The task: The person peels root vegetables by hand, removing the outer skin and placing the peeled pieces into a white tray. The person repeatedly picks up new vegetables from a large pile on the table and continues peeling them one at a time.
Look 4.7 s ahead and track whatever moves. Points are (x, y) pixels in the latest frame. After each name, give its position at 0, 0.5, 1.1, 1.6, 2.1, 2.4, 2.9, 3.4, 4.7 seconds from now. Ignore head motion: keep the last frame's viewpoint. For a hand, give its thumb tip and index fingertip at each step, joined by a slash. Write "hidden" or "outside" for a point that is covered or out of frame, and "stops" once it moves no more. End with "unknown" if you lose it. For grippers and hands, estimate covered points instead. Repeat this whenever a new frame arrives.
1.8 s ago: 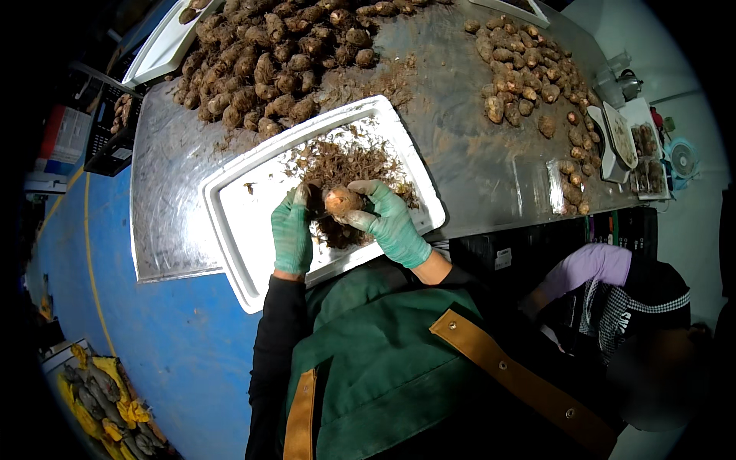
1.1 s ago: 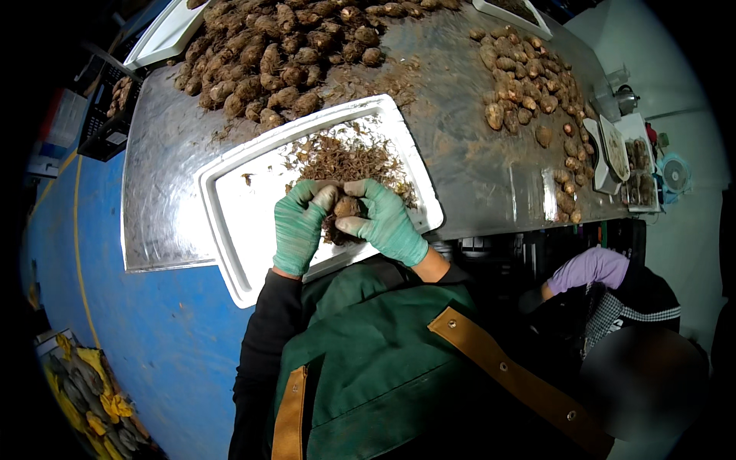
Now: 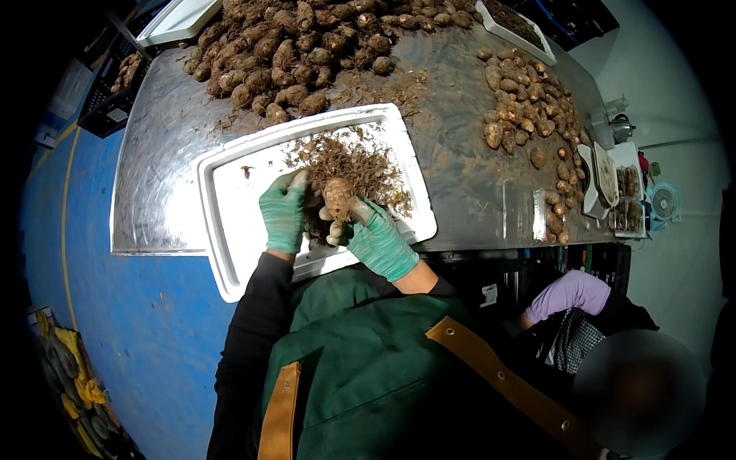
small brown taro root: (338, 197) (348, 196) (356, 193) (349, 195) (345, 187) (341, 196) (347, 200) (455, 143) hidden
oval brown taro root: (313, 103) (313, 103) (313, 103) (313, 103) (313, 103) (313, 103) (313, 103) (313, 103) (322, 157)
left hand: (306, 176)/(309, 176) (322, 192)/(323, 189) (314, 190)/(312, 193) (315, 183)/(313, 185) (290, 177)/(297, 171) (330, 190)/(327, 172) (331, 183)/(331, 177) (311, 183)/(315, 179) (295, 171)/(295, 158)
right hand: (354, 201)/(335, 195) (357, 195)/(341, 183) (372, 183)/(348, 190) (369, 191)/(352, 183) (353, 203)/(358, 163) (347, 216)/(354, 162) (352, 215)/(355, 175) (463, 141)/(459, 137) (331, 159)/(317, 150)

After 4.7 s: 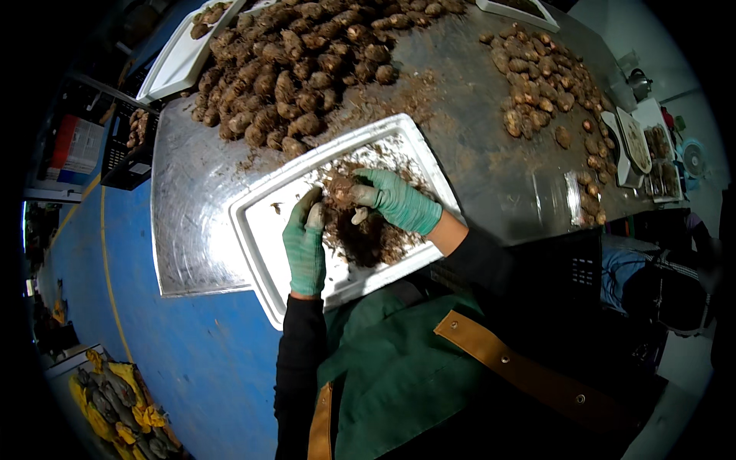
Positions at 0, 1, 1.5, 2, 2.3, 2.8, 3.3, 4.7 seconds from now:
oval brown taro root: (342, 190) (375, 234) (376, 230) (379, 220) (376, 221) (368, 219) (370, 245) (376, 225)
left hand: (318, 208)/(318, 191) (356, 208)/(371, 204) (358, 204)/(374, 205) (358, 206)/(366, 195) (353, 204)/(371, 197) (381, 226)/(370, 197) (383, 254)/(360, 218) (354, 225)/(357, 215)
right hand: (351, 190)/(338, 179) (380, 224)/(367, 233) (383, 225)/(373, 238) (388, 213)/(372, 219) (392, 211)/(373, 228) (385, 213)/(375, 210) (366, 242)/(353, 222) (385, 225)/(376, 218)

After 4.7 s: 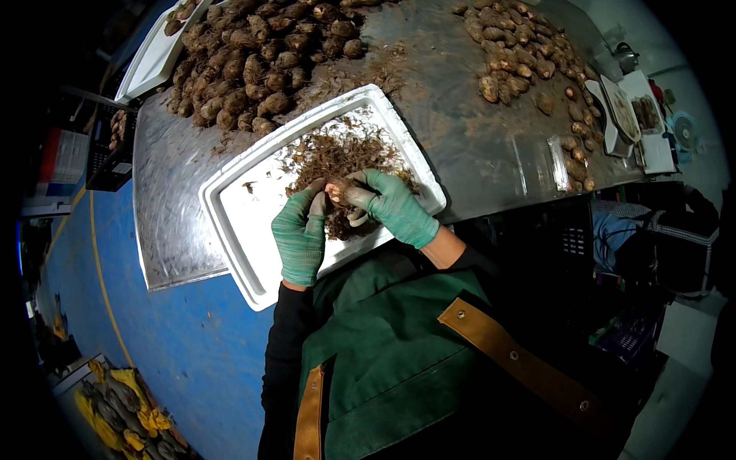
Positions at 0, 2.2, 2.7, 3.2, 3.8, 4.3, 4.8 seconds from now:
oval brown taro root: (340, 192) (336, 183) (348, 175) (353, 171) (369, 162) (374, 169) (372, 182)
left hand: (319, 194)/(323, 185) (301, 177)/(309, 168) (339, 181)/(332, 158) (308, 167)/(317, 160) (352, 163)/(345, 144) (363, 162)/(361, 155) (352, 159)/(355, 156)
right hand: (350, 192)/(344, 187) (337, 201)/(339, 165) (352, 199)/(349, 160) (357, 184)/(355, 163) (367, 182)/(374, 132) (373, 190)/(371, 151) (379, 195)/(377, 161)

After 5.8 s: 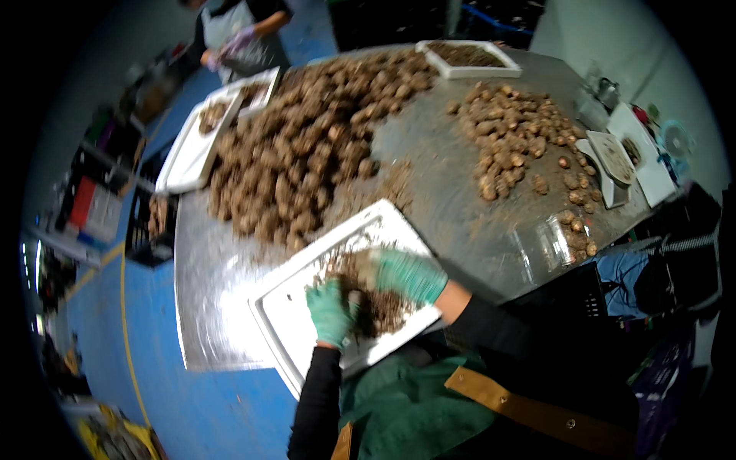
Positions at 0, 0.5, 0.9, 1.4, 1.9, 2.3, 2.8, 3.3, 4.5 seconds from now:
large hairy taro root: hidden (277, 216) (267, 228) (353, 275) (367, 280) (365, 300) (364, 301) (353, 287) (359, 290)
left hand: (355, 293)/(343, 273) (317, 325)/(314, 319) (289, 320)/(291, 316) (336, 275)/(332, 257) (348, 288)/(342, 271) (349, 290)/(349, 279) (349, 297)/(352, 279) (327, 283)/(334, 273) (339, 292)/(337, 280)
right hand: (377, 250)/(365, 251) (282, 216)/(283, 197) (266, 241)/(271, 210) (351, 294)/(350, 254) (364, 303)/(374, 262) (365, 322)/(369, 281) (364, 320)/(369, 278) (359, 311)/(361, 270) (363, 309)/(362, 272)

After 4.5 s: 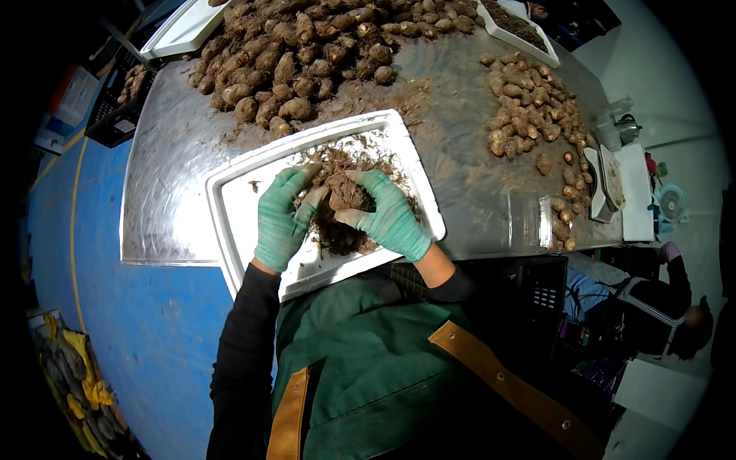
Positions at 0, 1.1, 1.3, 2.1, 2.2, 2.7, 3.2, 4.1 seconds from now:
large hairy taro root: (344, 193) (341, 205) (342, 210) (344, 200) (348, 201) (347, 200) (344, 197) (318, 197)
left hand: (322, 190)/(322, 175) (305, 188)/(309, 174) (319, 196)/(319, 188) (320, 194)/(324, 189) (322, 195)/(326, 189) (314, 189)/(316, 190) (310, 188)/(319, 183) (333, 214)/(307, 177)
right hand: (341, 217)/(351, 175) (346, 229)/(350, 185) (343, 233)/(346, 190) (340, 221)/(356, 183) (341, 221)/(358, 183) (351, 221)/(361, 183) (347, 217)/(353, 183) (335, 206)/(348, 193)

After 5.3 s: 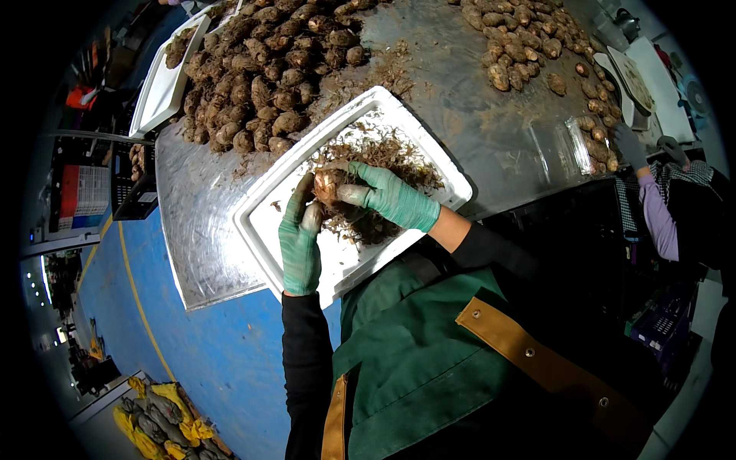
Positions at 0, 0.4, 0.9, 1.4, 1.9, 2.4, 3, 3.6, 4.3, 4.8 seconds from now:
large hairy taro root: (330, 186) (333, 192) (339, 210) (336, 193) (343, 182) (348, 180) (337, 194) (311, 205) (344, 198) (346, 211)
left hand: (317, 206)/(307, 176) (309, 192)/(314, 180) (312, 186)/(324, 180) (303, 186)/(311, 182) (316, 196)/(328, 200) (321, 187)/(333, 195) (351, 204)/(325, 177) (289, 225)/(302, 187) (325, 207)/(321, 173) (319, 192)/(321, 182)
right hand: (339, 195)/(328, 168) (341, 196)/(337, 177) (340, 209)/(338, 201) (350, 191)/(340, 181) (358, 178)/(348, 167) (364, 168)/(347, 176) (350, 187)/(348, 171) (361, 174)/(359, 161) (349, 191)/(351, 181) (355, 195)/(346, 190)

